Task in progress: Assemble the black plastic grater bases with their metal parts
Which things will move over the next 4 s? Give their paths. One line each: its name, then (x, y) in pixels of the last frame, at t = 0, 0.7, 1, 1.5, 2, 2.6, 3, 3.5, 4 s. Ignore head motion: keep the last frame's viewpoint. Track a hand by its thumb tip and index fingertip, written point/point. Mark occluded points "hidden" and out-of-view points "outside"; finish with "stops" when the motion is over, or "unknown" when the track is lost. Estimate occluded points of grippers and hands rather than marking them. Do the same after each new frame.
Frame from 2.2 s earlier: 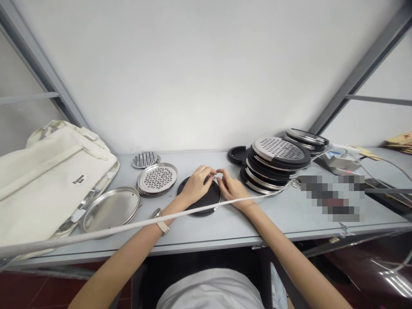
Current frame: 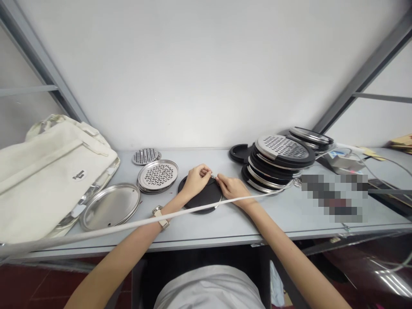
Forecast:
left hand: (211, 173)/(212, 174) (208, 178)/(217, 181) (212, 181)/(217, 179) (214, 182)/(218, 179) (214, 182)/(220, 180) (214, 182)/(221, 182) (213, 182)/(220, 181) (214, 182)/(221, 180) (214, 182)/(218, 183)

